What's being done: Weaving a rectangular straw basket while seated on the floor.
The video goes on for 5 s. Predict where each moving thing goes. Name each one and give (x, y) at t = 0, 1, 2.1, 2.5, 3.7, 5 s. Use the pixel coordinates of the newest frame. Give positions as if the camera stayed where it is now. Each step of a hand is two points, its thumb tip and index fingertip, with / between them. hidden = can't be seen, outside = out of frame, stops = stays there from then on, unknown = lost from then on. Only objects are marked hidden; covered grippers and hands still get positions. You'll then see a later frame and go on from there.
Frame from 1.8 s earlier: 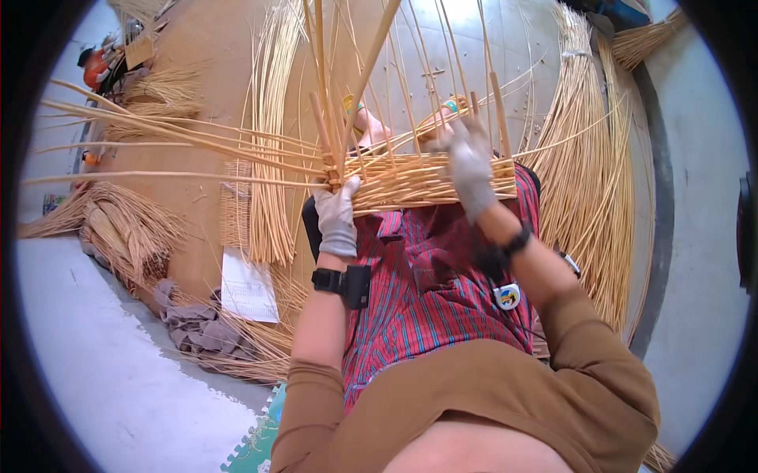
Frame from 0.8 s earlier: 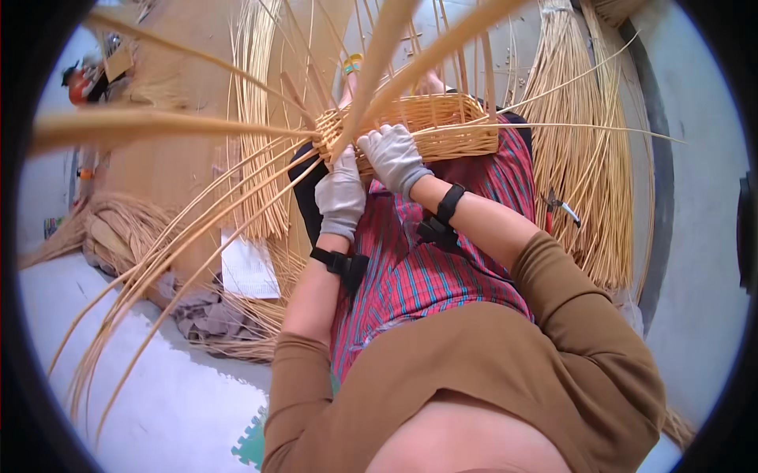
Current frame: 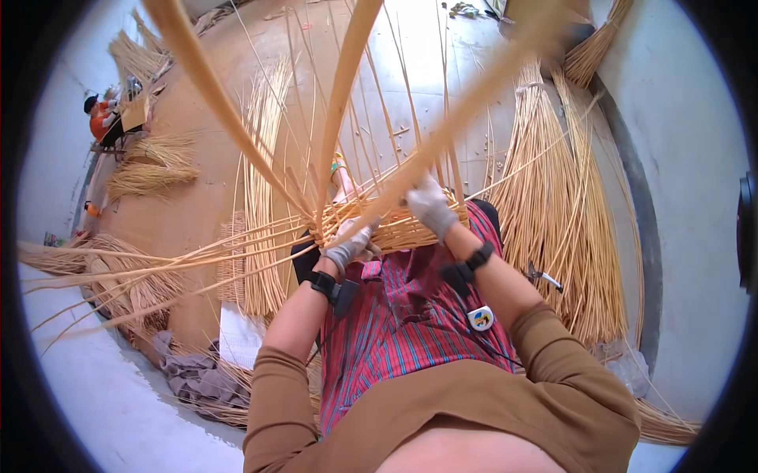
left hand: (376, 216)/(376, 228) (420, 216)/(407, 225) (310, 244)/(304, 235) (320, 230)/(306, 232) (361, 217)/(356, 219) (398, 207)/(387, 225)
right hand: (398, 186)/(399, 173) (472, 192)/(477, 188) (320, 267)/(324, 218) (304, 243)/(317, 212) (401, 178)/(406, 172) (391, 147)/(395, 125)

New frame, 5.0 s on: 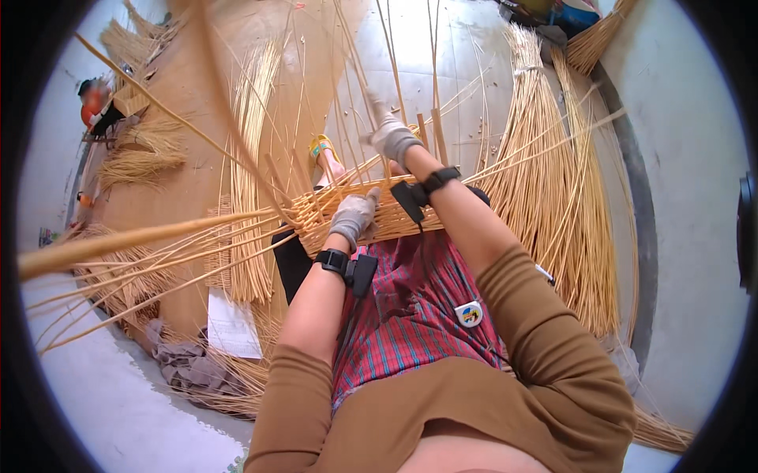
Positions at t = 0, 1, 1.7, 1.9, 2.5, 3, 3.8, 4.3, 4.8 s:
rectangular woven straw basket: (370, 213) (368, 212) (368, 215) (371, 216) (368, 215) (370, 216) (377, 201) (384, 207) (364, 216)
left hand: (382, 193)/(371, 211) (427, 181)/(420, 190) (427, 183)/(423, 191) (439, 189)/(423, 151) (436, 195)/(427, 154) (413, 184)/(411, 178) (423, 104)/(427, 119) (389, 195)/(380, 161) (407, 223)/(394, 195)
right hand: (375, 130)/(379, 106) (416, 116)/(402, 83) (468, 125)/(480, 129) (489, 159)/(494, 150) (503, 167)/(507, 162) (414, 165)/(407, 151) (432, 170)/(442, 157) (426, 171)/(435, 158) (413, 231)/(412, 190)

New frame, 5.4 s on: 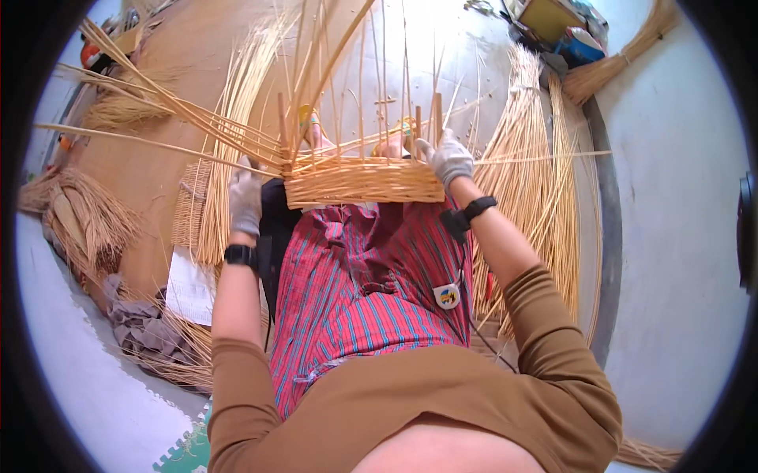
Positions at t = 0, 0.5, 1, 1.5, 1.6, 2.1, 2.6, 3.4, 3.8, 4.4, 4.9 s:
rectangular woven straw basket: (365, 181) (392, 130) (394, 146) (374, 162) (370, 176) (362, 184) (345, 177) (358, 178) stops
left hand: (251, 166)/(254, 157) (306, 58)/(323, 72) (308, 96)/(323, 107) (261, 102)/(291, 102) (262, 116)/(290, 117) (283, 179)/(289, 169) (272, 167)/(293, 169) (252, 146)/(295, 149) (272, 165)/(284, 151) (313, 178)/(295, 166) (311, 175)/(295, 170)
right hand: (425, 140)/(444, 132) (466, 90)/(478, 99) (464, 112)/(469, 121) (454, 122)/(462, 132) (446, 139)/(455, 147) (293, 174)/(288, 161) (271, 204)/(279, 201) (390, 171)/(394, 171) (386, 169)/(389, 165) (373, 149)/(378, 150) (323, 116)/(327, 111)

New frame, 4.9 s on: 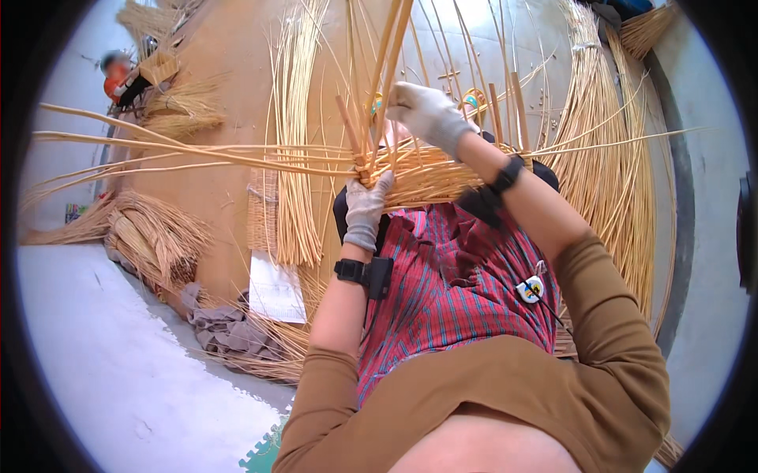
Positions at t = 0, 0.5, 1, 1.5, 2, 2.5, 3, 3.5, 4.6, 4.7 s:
left hand: (389, 175)/(369, 170) (384, 172)/(365, 164) (382, 161)/(369, 164) (388, 165)/(368, 166) (382, 186)/(362, 183) (438, 175)/(430, 168) (435, 166)/(427, 173) (462, 148)/(446, 147) (383, 216)/(363, 180) (385, 217)/(365, 178)
right hand: (392, 114)/(394, 108) (383, 87)/(398, 71) (423, 161)/(417, 160) (408, 200)/(407, 170) (408, 203)/(401, 188) (502, 154)/(511, 145) (512, 145)/(515, 140) (533, 168)/(536, 168) (381, 143)/(393, 125) (377, 132)/(392, 122)

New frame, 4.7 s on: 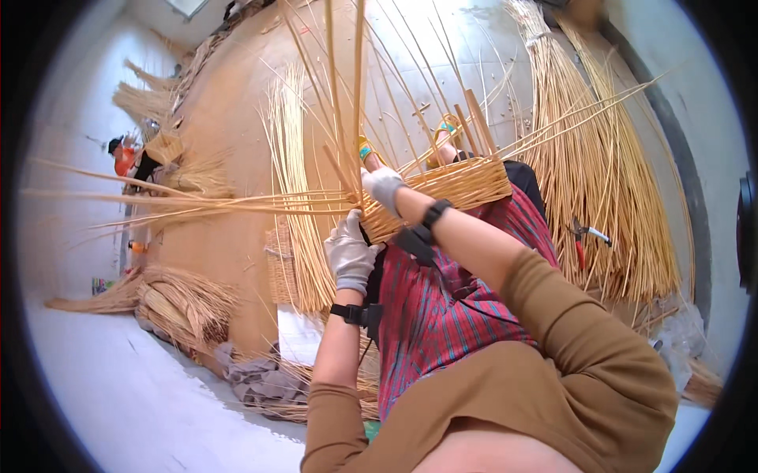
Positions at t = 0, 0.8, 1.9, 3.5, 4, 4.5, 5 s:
left hand: (382, 245)/(356, 213) (385, 251)/(362, 223) (396, 196)/(390, 199) (402, 200)/(392, 196) (402, 181)/(386, 194) (395, 185)/(387, 192) (431, 181)/(425, 193)
right hand: (359, 173)/(371, 163) (336, 152)/(346, 156) (448, 166)/(454, 159) (389, 125)/(379, 99) (469, 145)/(459, 145) (476, 154)/(472, 154) (419, 135)/(409, 112)

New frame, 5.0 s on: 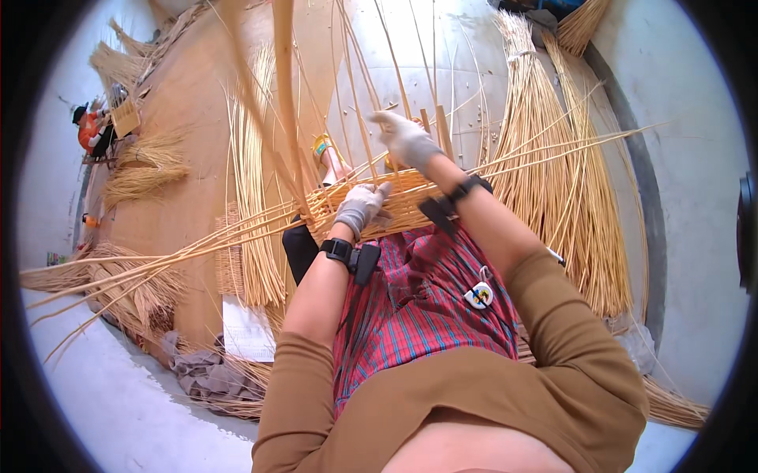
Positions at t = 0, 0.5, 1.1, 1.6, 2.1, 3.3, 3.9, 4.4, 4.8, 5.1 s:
small hammer: hidden hidden hidden hidden hidden hidden (437, 286) (309, 126) (298, 118) (323, 127)
left hand: (387, 185)/(379, 197) (385, 184)/(376, 197) (387, 165)/(360, 163) (429, 169)/(419, 176) (401, 204)/(386, 180) (310, 248)/(301, 207) (325, 246)/(320, 208) (332, 245)/(327, 212) (323, 216)/(320, 210) (327, 237)/(320, 206)
right hand: (380, 137)/(375, 112) (378, 125)/(401, 102) (443, 164)/(444, 155) (426, 109)/(420, 80) (453, 190)/(443, 164) (495, 332)/(494, 328) (436, 320)/(427, 325) (312, 90)/(310, 94) (312, 111)/(308, 116) (337, 135)/(340, 132)

